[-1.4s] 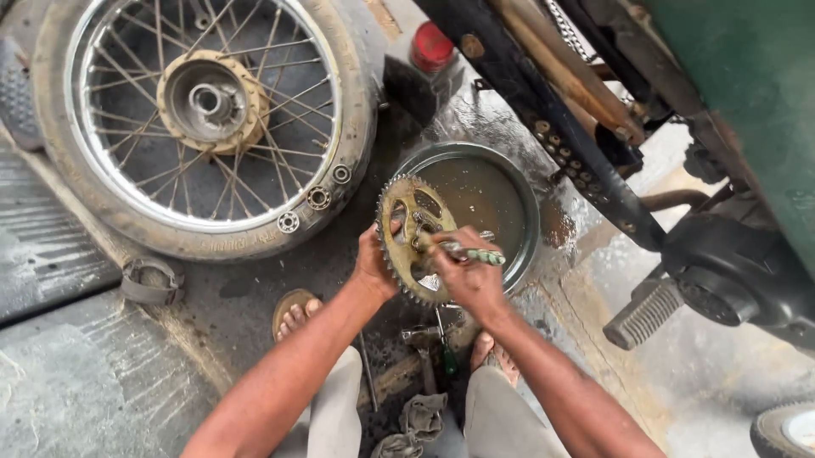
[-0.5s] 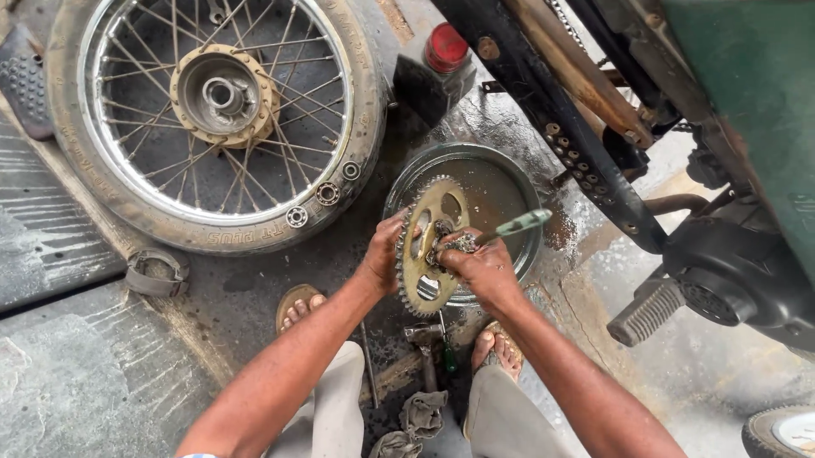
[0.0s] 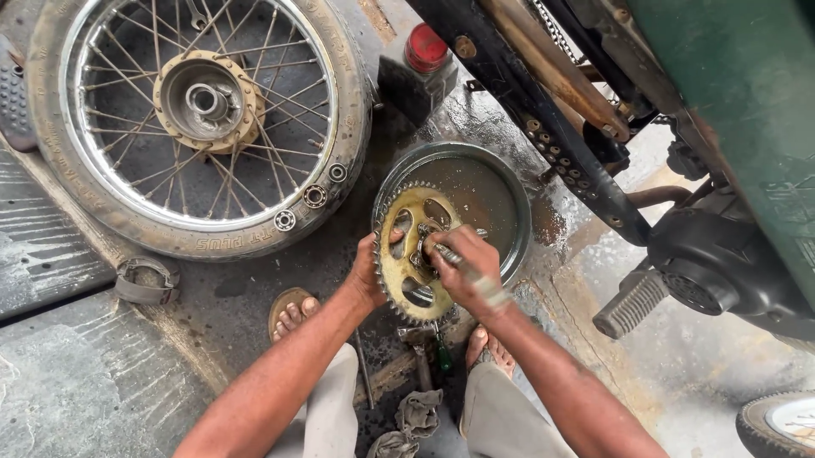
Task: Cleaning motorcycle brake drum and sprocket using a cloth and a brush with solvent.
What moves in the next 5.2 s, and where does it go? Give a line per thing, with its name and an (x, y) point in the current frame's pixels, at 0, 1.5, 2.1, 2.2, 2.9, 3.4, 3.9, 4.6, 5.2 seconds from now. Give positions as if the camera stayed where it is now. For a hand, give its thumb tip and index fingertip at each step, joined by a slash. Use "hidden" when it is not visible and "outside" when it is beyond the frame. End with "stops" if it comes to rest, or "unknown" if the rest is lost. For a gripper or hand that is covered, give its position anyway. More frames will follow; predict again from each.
gold sprocket with metal hub: (418, 252) (434, 252) (445, 242) (442, 235) (422, 240) (430, 237) (430, 239) (431, 233) (433, 228)
green-handled brush: (461, 267) (485, 252) (504, 247) (529, 239) (463, 245) (460, 230) (461, 226) (480, 251) (452, 245)
left hand: (399, 234)/(420, 229) (398, 222)/(429, 230) (416, 212)/(437, 217) (417, 207)/(435, 210) (405, 215)/(413, 219) (412, 226)/(412, 226) (412, 227)/(412, 228) (394, 209)/(415, 215) (392, 207)/(423, 213)
right hand: (439, 253)/(436, 244) (445, 272)/(447, 259) (473, 243)/(471, 240) (505, 234)/(507, 232) (449, 239)/(448, 231) (446, 234)/(445, 228) (447, 235)/(449, 232) (463, 245)/(456, 245) (415, 242)/(419, 236)

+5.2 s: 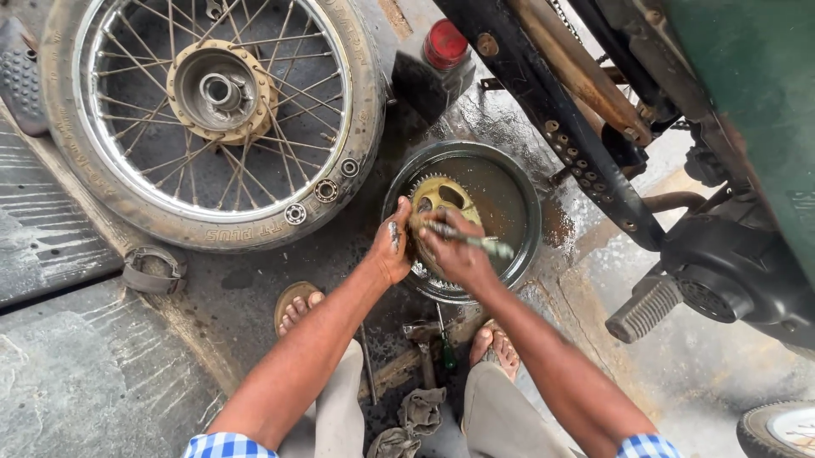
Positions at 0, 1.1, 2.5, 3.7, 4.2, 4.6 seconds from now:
gold sprocket with metal hub: (442, 219) (444, 241) (424, 233) (430, 228) stops
green-handled brush: (461, 237) (463, 185) (512, 215) (494, 242) (514, 233) (504, 248)
left hand: (401, 196)/(431, 203) (427, 246)/(429, 217) (398, 247)/(394, 223) (411, 239)/(401, 219) stops
right hand: (424, 233)/(427, 226) (454, 187)/(453, 189) (497, 211)/(497, 200) (475, 234)/(477, 241) (485, 240)/(486, 238) (479, 250)/(482, 249)

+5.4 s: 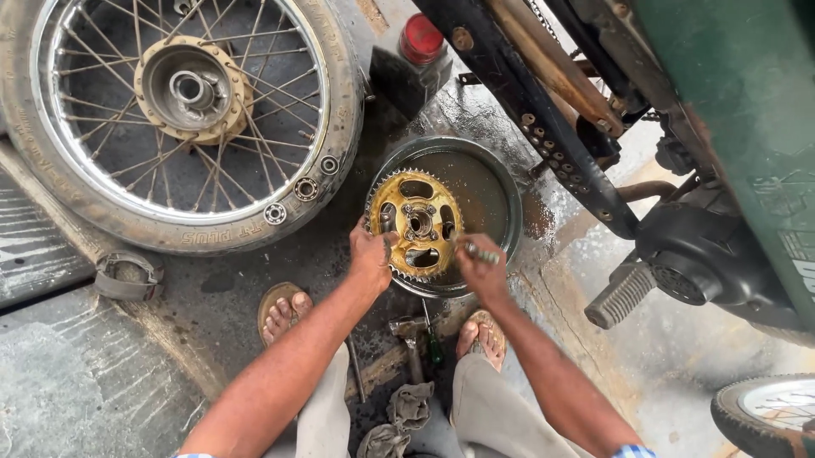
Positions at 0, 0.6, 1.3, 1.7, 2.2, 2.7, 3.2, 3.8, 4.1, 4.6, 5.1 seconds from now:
green-handled brush: (475, 251) (464, 273) (472, 246) (480, 238) (456, 272) (447, 243) (436, 236) (458, 218) (462, 208) (447, 187) (468, 192)
left hand: (398, 234)/(382, 210) (396, 228)/(380, 201) (385, 216)/(385, 208) (372, 211)/(379, 209) (369, 205)/(386, 203) (374, 202)/(402, 208) (387, 204)/(401, 207) (378, 201)/(394, 205) (381, 202)/(396, 213) (384, 204)/(397, 208) (389, 203)/(400, 206)
right hand: (456, 252)/(451, 249) (455, 258)/(450, 252) (459, 251)/(459, 244) (464, 250)/(463, 250) (437, 262)/(437, 259) (437, 237)/(436, 228) (416, 223)/(412, 211) (446, 231)/(445, 225) (450, 210)/(451, 205) (423, 219)/(427, 217) (435, 188)/(443, 184)

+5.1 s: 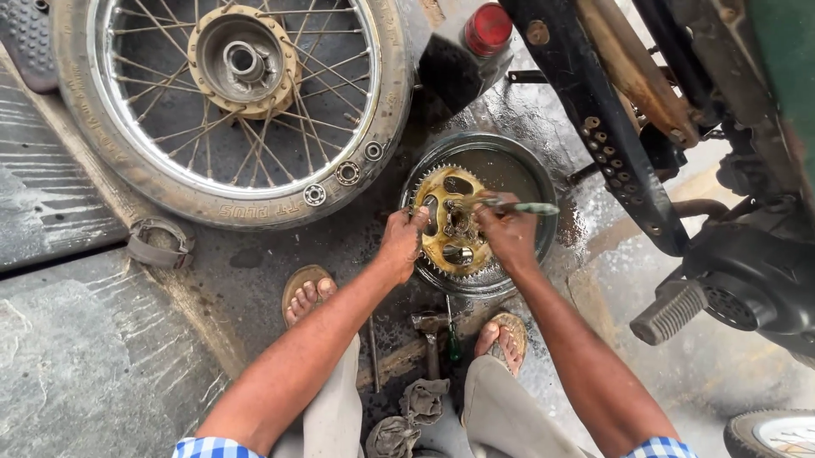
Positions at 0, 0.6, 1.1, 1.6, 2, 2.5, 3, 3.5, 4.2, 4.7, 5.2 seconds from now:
gold sprocket with metal hub: (452, 221) (453, 226) (452, 222) (449, 233) (446, 240) (459, 237) (460, 244) (463, 242) (462, 239) (458, 229) (460, 226)
green-handled brush: (506, 206) (457, 214) (461, 210) (545, 223) (534, 225) (494, 196) (454, 193) (504, 185) (477, 188) (446, 220) (475, 313)
left hand: (425, 209)/(434, 213) (426, 213)/(434, 220) (425, 209)/(435, 212) (419, 241)/(416, 231) (416, 251)/(408, 223) (439, 249)/(423, 216) (440, 255)/(429, 213) (436, 255)/(427, 213) (424, 212)/(437, 212) (406, 197)/(440, 207) (438, 215)/(440, 205)
right hand: (474, 198)/(481, 196) (457, 206)/(452, 199) (462, 206)/(459, 205) (531, 215)/(533, 207) (512, 225)/(515, 215) (465, 190)/(465, 185) (450, 191)/(451, 187) (481, 174)/(482, 172) (453, 189)/(452, 178) (432, 219)/(424, 210) (463, 294)/(457, 280)

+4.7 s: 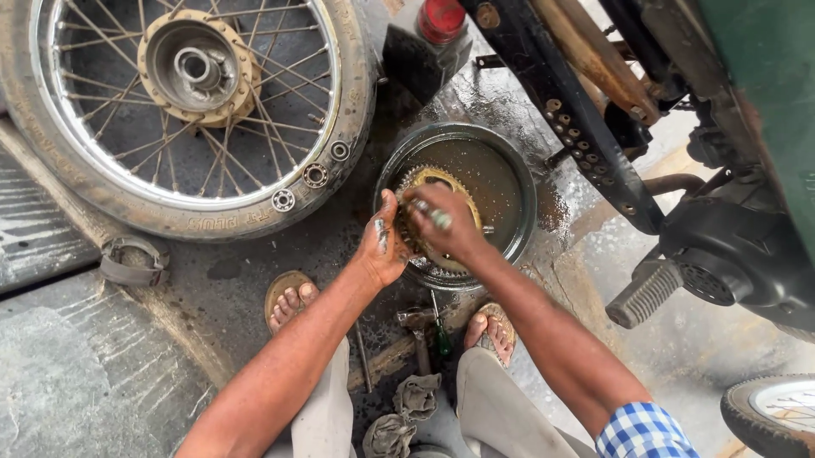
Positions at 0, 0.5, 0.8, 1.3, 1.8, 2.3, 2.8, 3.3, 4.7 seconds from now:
green-handled brush: (427, 211) (462, 301) (486, 292) (483, 238) (466, 264) (426, 256) (446, 231) (509, 218) (528, 205)
left hand: (383, 191)/(420, 198) (418, 206)/(420, 196) (408, 204)/(414, 199) (404, 214)/(404, 208) (403, 215)/(408, 211) (408, 215)/(394, 210) (416, 220)/(403, 205) (414, 228)/(399, 204) (448, 260)/(430, 172)
right hand: (412, 211)/(403, 202) (450, 284)/(442, 270) (472, 283)/(469, 271) (479, 220)/(477, 215) (460, 243)/(453, 234) (447, 231)/(424, 217) (443, 231)/(446, 213) (477, 212)/(485, 212) (488, 187)/(488, 184)

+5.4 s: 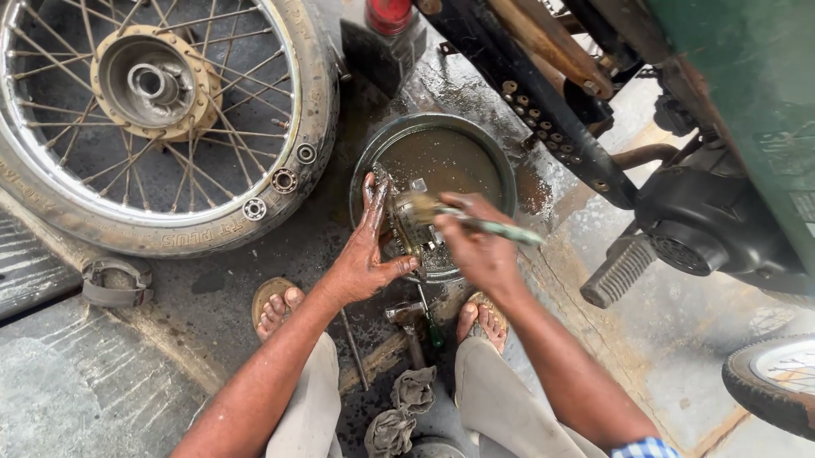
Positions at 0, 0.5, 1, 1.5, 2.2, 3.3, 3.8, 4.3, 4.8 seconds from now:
gold sprocket with metal hub: (407, 226) (390, 220) (388, 218) (386, 214) (392, 203) (398, 203) (407, 198) (404, 210) (387, 217)
green-handled brush: (469, 221) (429, 208) (430, 201) (417, 196) (420, 264) (421, 288) (445, 232) (455, 274) (489, 197)
left hand: (420, 264)/(384, 177) (415, 263)/(370, 178) (394, 250)/(369, 185) (388, 242)/(367, 182) (346, 196)/(385, 194) (359, 189)/(364, 170) (372, 201)/(373, 183) (386, 211)/(384, 208) (366, 230)/(364, 222)
right hand: (441, 217)/(438, 203) (399, 208)/(397, 195) (403, 201)/(402, 186) (392, 199)/(389, 180) (382, 260)/(377, 245) (389, 270)/(382, 257) (404, 239)/(401, 221) (432, 266)/(428, 259) (472, 193)/(476, 180)

